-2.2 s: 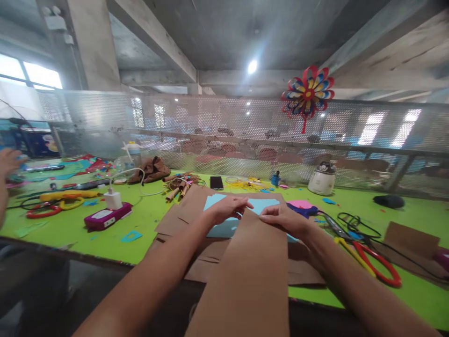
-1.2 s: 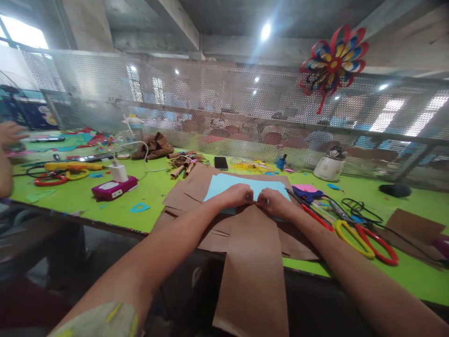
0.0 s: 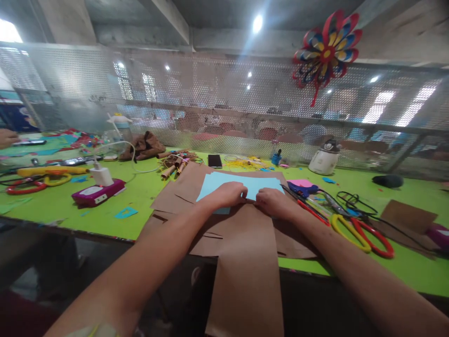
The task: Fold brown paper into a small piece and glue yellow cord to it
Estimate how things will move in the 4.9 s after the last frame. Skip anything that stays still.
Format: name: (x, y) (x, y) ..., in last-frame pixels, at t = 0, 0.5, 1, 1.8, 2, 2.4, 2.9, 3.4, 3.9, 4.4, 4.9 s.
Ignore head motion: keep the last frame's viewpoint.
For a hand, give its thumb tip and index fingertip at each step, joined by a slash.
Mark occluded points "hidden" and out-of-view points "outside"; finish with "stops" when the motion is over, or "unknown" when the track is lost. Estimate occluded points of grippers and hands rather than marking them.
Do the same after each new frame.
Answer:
long brown paper strip: (248, 262) (251, 263) (253, 264) (257, 254) (257, 253) (264, 254) (271, 254) (271, 259) (272, 261) (255, 249) (257, 245)
left hand: (214, 201)/(213, 200) (205, 200)/(212, 201) (206, 202)/(212, 203) (219, 196)/(214, 202) (220, 196)/(218, 201) (223, 196)/(222, 200) (223, 194)/(215, 202) (226, 197)/(218, 203) (225, 197)/(214, 205) (225, 197)/(224, 199) (222, 193)/(214, 200)
right hand: (228, 203)/(230, 206) (235, 207)/(232, 210) (232, 207)/(232, 209) (229, 196)/(223, 190) (228, 195)/(224, 191) (230, 192)/(234, 200) (236, 188)/(242, 198) (235, 191)/(237, 198) (236, 196)/(235, 201) (229, 194)/(230, 201) (232, 192)/(234, 199)

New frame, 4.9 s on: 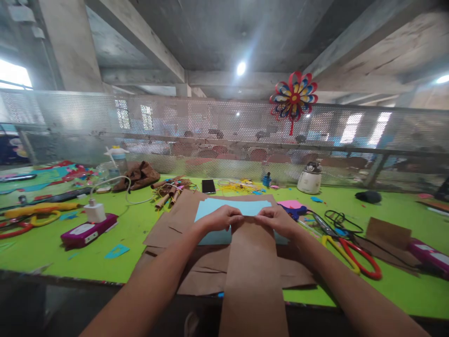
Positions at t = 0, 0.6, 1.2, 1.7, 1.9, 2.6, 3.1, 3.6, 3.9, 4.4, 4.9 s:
long brown paper strip: (253, 274) (259, 274) (298, 272) (252, 287) (247, 291) (251, 295) (254, 296) (254, 297) (263, 284) (278, 285) (269, 286)
left hand: (216, 220)/(209, 228) (214, 218)/(210, 225) (218, 224)/(221, 226) (210, 226)/(213, 225) (210, 228)/(211, 227) (212, 229)/(214, 230) (204, 229)/(210, 231) (204, 231)/(207, 231) (212, 218)/(209, 227) (217, 223)/(210, 232) (217, 225)/(217, 229)
right hand: (225, 219)/(228, 226) (237, 208)/(227, 207) (228, 227)/(227, 233) (223, 225)/(222, 228) (222, 228)/(222, 230) (226, 231)/(226, 234) (235, 232)/(232, 235) (231, 235)/(231, 237) (232, 228)/(229, 230) (228, 221)/(224, 223) (224, 220)/(230, 230)

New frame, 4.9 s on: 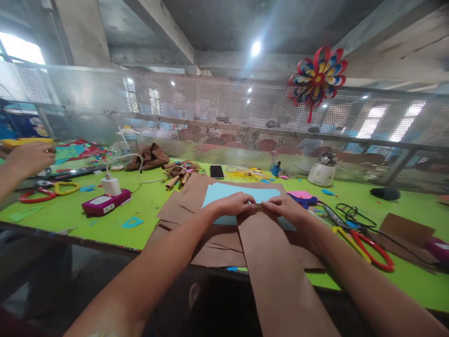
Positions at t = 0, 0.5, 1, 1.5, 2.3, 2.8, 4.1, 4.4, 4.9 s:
long brown paper strip: (275, 268) (267, 267) (250, 264) (268, 268) (262, 267) (255, 256) (260, 273) stops
left hand: (225, 209)/(225, 212) (225, 207)/(221, 212) (222, 205)/(222, 207) (224, 208)/(221, 214) (224, 206)/(219, 210) (221, 195)/(212, 201) (222, 215)/(223, 214) (220, 216)/(221, 215) (213, 215)/(215, 214)
right hand: (233, 204)/(238, 215) (236, 203)/(238, 211) (235, 204)/(236, 210) (234, 205)/(233, 211) (236, 205)/(240, 213) (250, 189)/(244, 197) (228, 213)/(227, 216) (230, 217)/(229, 219) (234, 218)/(233, 221)

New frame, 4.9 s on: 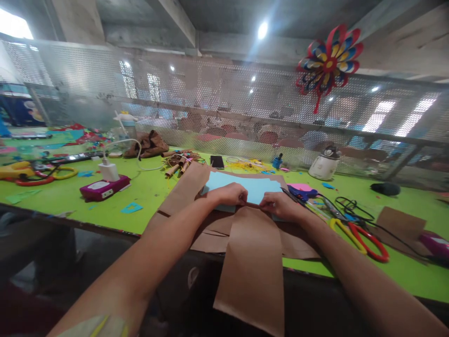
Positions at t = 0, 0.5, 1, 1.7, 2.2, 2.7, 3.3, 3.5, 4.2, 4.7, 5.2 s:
long brown paper strip: (253, 262) (252, 264) (244, 263) (255, 250) (258, 251) (264, 249) (269, 248) (270, 248) (265, 251) (254, 254) (254, 256)
left hand: (212, 205)/(214, 204) (205, 202)/(213, 205) (209, 206)/(213, 207) (223, 191)/(212, 201) (225, 197)/(220, 204) (227, 197)/(224, 198) (227, 197)/(220, 202) (227, 198)/(220, 203) (224, 198)/(213, 203) (223, 199)/(223, 201) (220, 201)/(217, 204)
right hand: (233, 208)/(231, 211) (242, 212)/(235, 213) (247, 209)/(236, 209) (234, 200)/(228, 203) (233, 193)/(230, 193) (236, 188)/(240, 197) (238, 190)/(238, 195) (238, 193)/(237, 196) (236, 198)/(235, 202) (232, 201)/(230, 205) (233, 201)/(236, 209)

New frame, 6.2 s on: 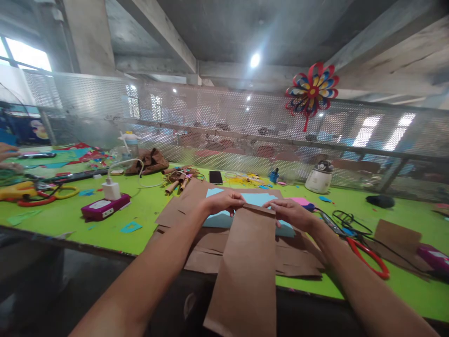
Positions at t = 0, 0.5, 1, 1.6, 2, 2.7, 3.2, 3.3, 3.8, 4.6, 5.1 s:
long brown paper strip: (248, 265) (277, 261) (245, 271) (256, 276) (256, 278) (257, 280) (256, 281) (256, 281) (258, 283) (267, 266) (265, 269)
left hand: (216, 204)/(213, 208) (230, 220)/(233, 222) (222, 218)/(222, 218) (215, 221)/(217, 219) (220, 223)/(220, 221) (213, 220)/(218, 222) (208, 220)/(216, 223) (208, 220)/(216, 223) (216, 223)/(215, 224) (222, 207)/(211, 215) (225, 209)/(215, 216)
right hand: (241, 207)/(235, 211) (239, 211)/(234, 211) (227, 217)/(229, 224) (224, 222)/(224, 223) (225, 223)/(226, 224) (235, 224)/(234, 226) (243, 228)/(238, 229) (243, 229)/(239, 230) (238, 229)/(239, 232) (234, 212)/(231, 215) (234, 208)/(229, 203)

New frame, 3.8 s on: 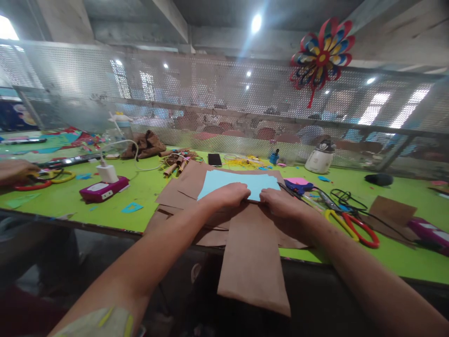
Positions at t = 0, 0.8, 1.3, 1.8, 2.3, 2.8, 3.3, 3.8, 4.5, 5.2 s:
long brown paper strip: (253, 253) (263, 239) (261, 241) (265, 240) (267, 237) (266, 236) (264, 239) (263, 236) (254, 239) (247, 239)
left hand: (214, 202)/(214, 203) (220, 187)/(210, 194) (223, 188)/(214, 195) (225, 188)/(222, 195) (226, 187)/(223, 193) (222, 186)/(222, 192) (225, 188)/(221, 195) (219, 189)/(216, 196) stops
right hand: (235, 206)/(237, 209) (233, 191)/(229, 194) (233, 187)/(228, 183) (234, 186)/(231, 188) (235, 186)/(232, 185) (238, 182)/(236, 184) (236, 185)/(233, 187) (235, 186)/(231, 188) (232, 191)/(228, 194) (230, 191)/(232, 200)

